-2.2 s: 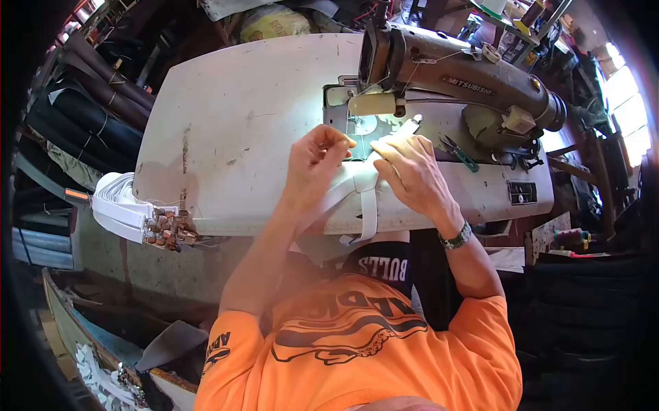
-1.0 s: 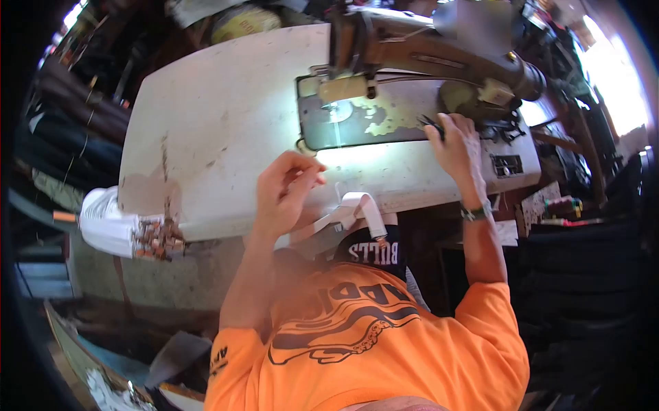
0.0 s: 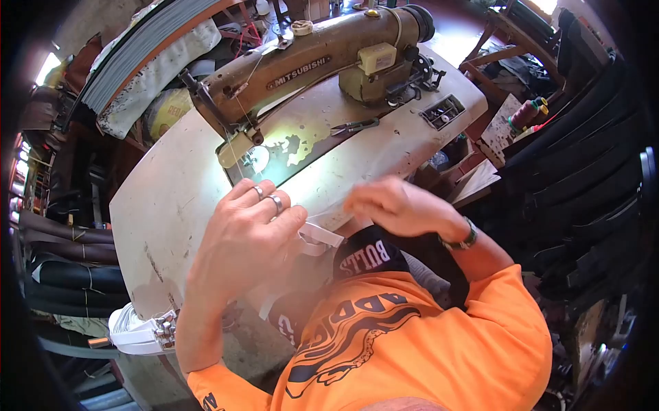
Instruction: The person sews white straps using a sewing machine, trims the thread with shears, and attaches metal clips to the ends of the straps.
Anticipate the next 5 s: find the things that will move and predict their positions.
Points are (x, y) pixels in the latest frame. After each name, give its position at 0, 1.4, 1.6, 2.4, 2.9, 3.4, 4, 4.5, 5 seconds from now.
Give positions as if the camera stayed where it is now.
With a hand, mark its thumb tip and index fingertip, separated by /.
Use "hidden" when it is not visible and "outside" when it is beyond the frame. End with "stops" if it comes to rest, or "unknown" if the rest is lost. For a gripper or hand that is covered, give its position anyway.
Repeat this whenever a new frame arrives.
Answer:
green-handled thread snips: (355, 127) (299, 235) (315, 204) (358, 125) stops
white sewing thread: (237, 164) (213, 183) (220, 180) (245, 171) (257, 167) (263, 154) (259, 154) (258, 154) (248, 163)
left hand: (290, 227)/(295, 219) (251, 226)/(252, 224) (171, 168)/(170, 164) (237, 167)/(245, 158) (242, 176)/(249, 169) (237, 162)/(228, 155) (248, 160)/(230, 153) (248, 160)/(230, 151) (241, 158)/(236, 161)
right hand: (357, 206)/(349, 206) (284, 210)/(283, 235) (313, 183)/(310, 183) (277, 168)/(275, 159) (266, 174)/(271, 173) (271, 147)/(280, 150) (260, 142)/(270, 147) (260, 145)/(264, 144) (259, 149)/(259, 144)

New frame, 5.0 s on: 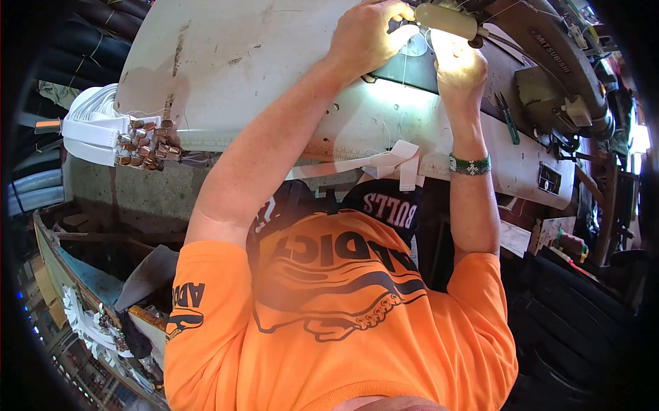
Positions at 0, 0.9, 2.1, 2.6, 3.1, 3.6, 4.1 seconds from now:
white sewing thread: (423, 42) (409, 39) (395, 30) (403, 35) (399, 36) (388, 34) (385, 37)
left hand: (416, 28)/(404, 24) (401, 107)/(417, 95) (375, 53)/(385, 45) (378, 56)/(385, 48) (378, 56)/(384, 43) (355, 62)/(360, 62) (327, 92)/(325, 96)
right hand: (436, 41)/(437, 37) (423, 119)/(423, 110) (406, 35)/(412, 22) (406, 38)/(434, 32) (400, 34)/(421, 29) (430, 59)/(439, 39) (606, 94)/(600, 86)

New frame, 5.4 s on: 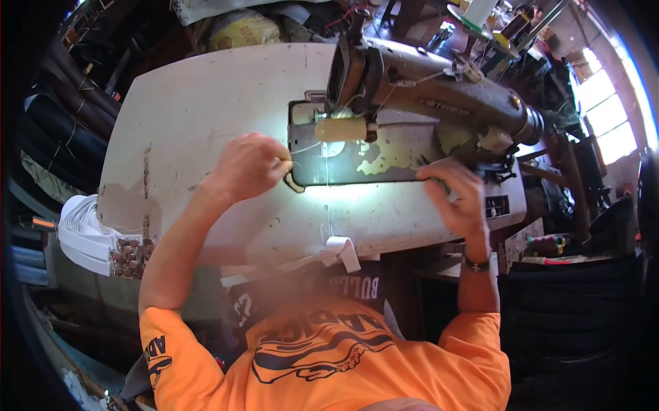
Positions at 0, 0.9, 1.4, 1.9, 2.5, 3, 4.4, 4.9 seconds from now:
white sewing thread: (306, 149) (325, 134) (301, 142) (319, 133) stops
left hand: (284, 165)/(282, 164) (311, 145)/(310, 145) (280, 128)/(268, 133) (305, 136)/(300, 147) stops
right hand: (428, 182)/(426, 174) (380, 146)/(382, 133) (359, 135)/(356, 127) (358, 136)/(356, 127) (352, 140)/(353, 136) (356, 141)/(357, 136) (351, 141)/(353, 136) (350, 142)/(351, 136)

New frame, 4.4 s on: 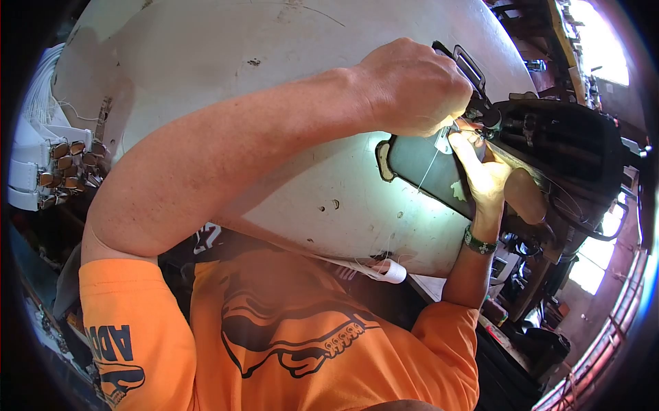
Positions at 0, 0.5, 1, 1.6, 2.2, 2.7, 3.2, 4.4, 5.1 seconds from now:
white sewing thread: (456, 125) (456, 125) (455, 125) (458, 128) (458, 126) (458, 127) (461, 127) (455, 124) (465, 148)
left hand: (442, 104)/(428, 109) (442, 105)/(424, 109) (444, 119)/(449, 116) (445, 111)/(444, 114) (443, 109)/(444, 111) (445, 112)/(443, 114) (449, 113)/(447, 111) (439, 109)/(444, 113) (438, 104)/(434, 103)
right hand: (457, 139)/(460, 133) (456, 139)/(459, 131) (455, 136)/(457, 130) (458, 142)/(462, 132) (458, 142)/(459, 135) (457, 141)/(461, 134) (460, 138)/(463, 133) (455, 138)/(456, 133) (474, 181)/(475, 169)

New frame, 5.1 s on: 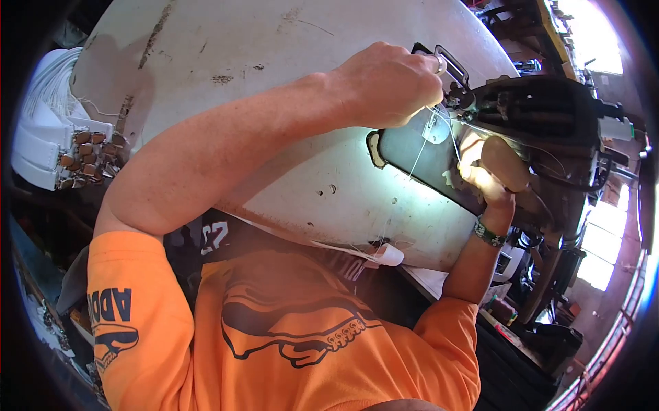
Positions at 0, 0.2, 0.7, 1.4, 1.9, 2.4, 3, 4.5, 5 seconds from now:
white fabric strap: (382, 255) (382, 255) (382, 255) (382, 255) (382, 255) (369, 278) (359, 275) (331, 287) (329, 280)
green-handled thread snips: hidden hidden (494, 227) (494, 227) (494, 227) (491, 212) (386, 253) (477, 229) (477, 229)
white sewing thread: (453, 138) (461, 152) (463, 184) (464, 177) stops
left hand: (421, 97)/(418, 97) (422, 108)/(422, 108) (426, 109)/(443, 104) (420, 120)/(443, 115) (351, 266)/(379, 251) (350, 272)/(371, 284) (341, 274)/(359, 280) (324, 293)/(333, 308) (323, 279)/(331, 291)
right hand: (466, 170)/(465, 159) (485, 208)/(485, 191) (480, 268)/(480, 265) (480, 267)/(481, 263) (483, 247)/(491, 240) (490, 216)/(493, 214) (393, 261)/(389, 244) (321, 330)/(338, 329) (334, 315)/(351, 311)

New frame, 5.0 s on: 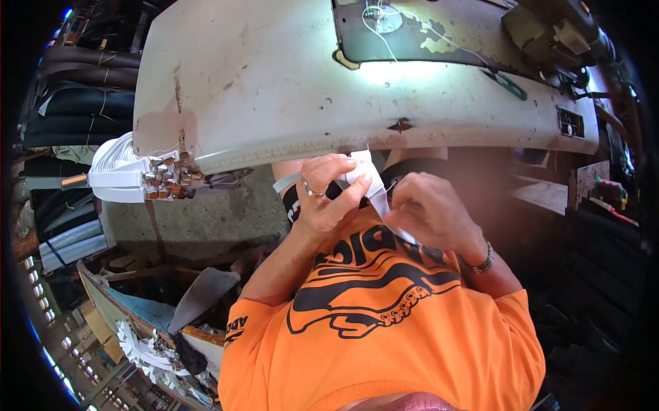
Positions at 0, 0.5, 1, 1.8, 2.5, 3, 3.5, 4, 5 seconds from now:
white fabric strap: (364, 175) (388, 121) (380, 114) (349, 139) (350, 130) (346, 63) (345, 54) (352, 52) (329, 96)
green-handled thread snips: (505, 83) (505, 83) (505, 83) (505, 83) (505, 83) (505, 83) (505, 83) (509, 86) (355, 99)
left hand: (365, 182)/(366, 182) (389, 133)/(394, 129) (379, 120)/(391, 120) (330, 133)/(345, 138) (320, 117)/(348, 129) (334, 49)/(334, 52) (337, 37)/(338, 46) (343, 35)/(340, 47) (306, 132)/(308, 80)
right hand: (389, 213)/(403, 201) (401, 113)/(388, 97) (394, 88)/(394, 87) (546, 410)/(539, 374) (519, 324)/(528, 271) (374, 101)/(374, 71) (414, 70)/(414, 49) (503, 82)/(510, 76) (323, 112)/(338, 117)

